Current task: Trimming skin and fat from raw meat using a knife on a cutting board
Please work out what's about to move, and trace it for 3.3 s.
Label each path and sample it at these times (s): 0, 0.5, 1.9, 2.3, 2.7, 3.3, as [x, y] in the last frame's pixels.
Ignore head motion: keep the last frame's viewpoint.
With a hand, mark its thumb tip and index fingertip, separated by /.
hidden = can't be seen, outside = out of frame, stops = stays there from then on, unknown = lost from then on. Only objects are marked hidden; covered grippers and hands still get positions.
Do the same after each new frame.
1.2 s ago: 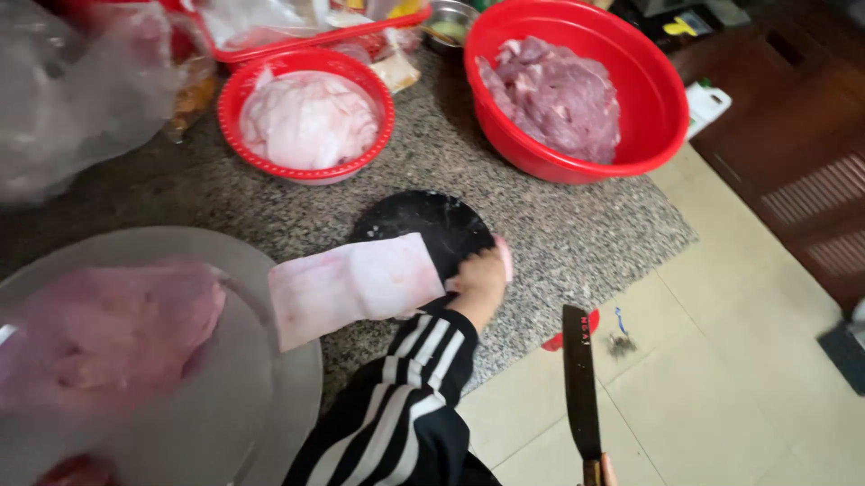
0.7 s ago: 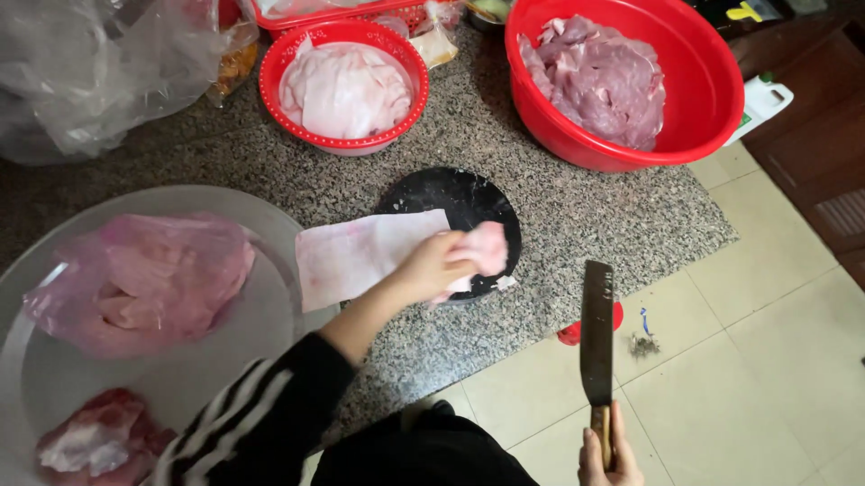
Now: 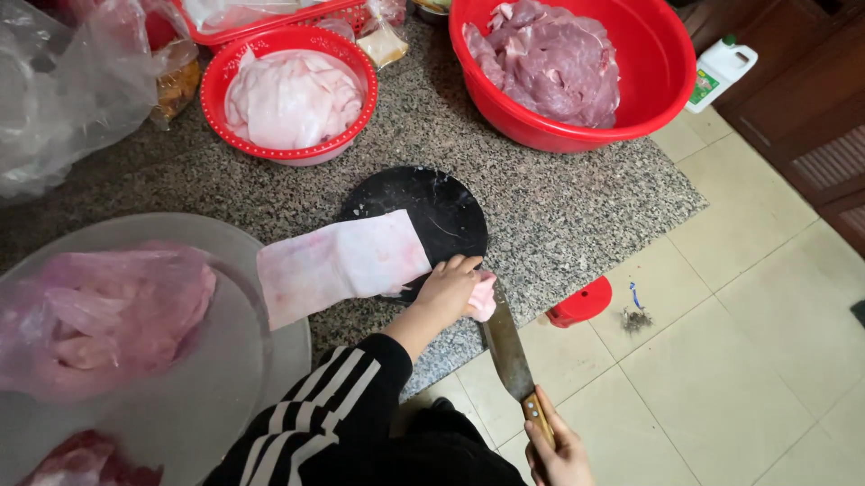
cleaver knife with wooden handle: [514, 367] [535, 367] [528, 306] [507, 314] [496, 319] [512, 331]
small pink piece of trimmed fat: [482, 296] [487, 290] outside [130, 309] [120, 315] [106, 324]
left hand: [475, 314]/[481, 278] [467, 292]/[470, 285] [48, 327]/[50, 325] [127, 315]/[137, 293] [120, 296]/[101, 305] [298, 270]/[266, 280]
right hand: [526, 425]/[537, 385] [548, 438]/[559, 399] [533, 381]/[556, 344] [512, 389]/[531, 354] [503, 394]/[526, 355] [508, 409]/[528, 377]

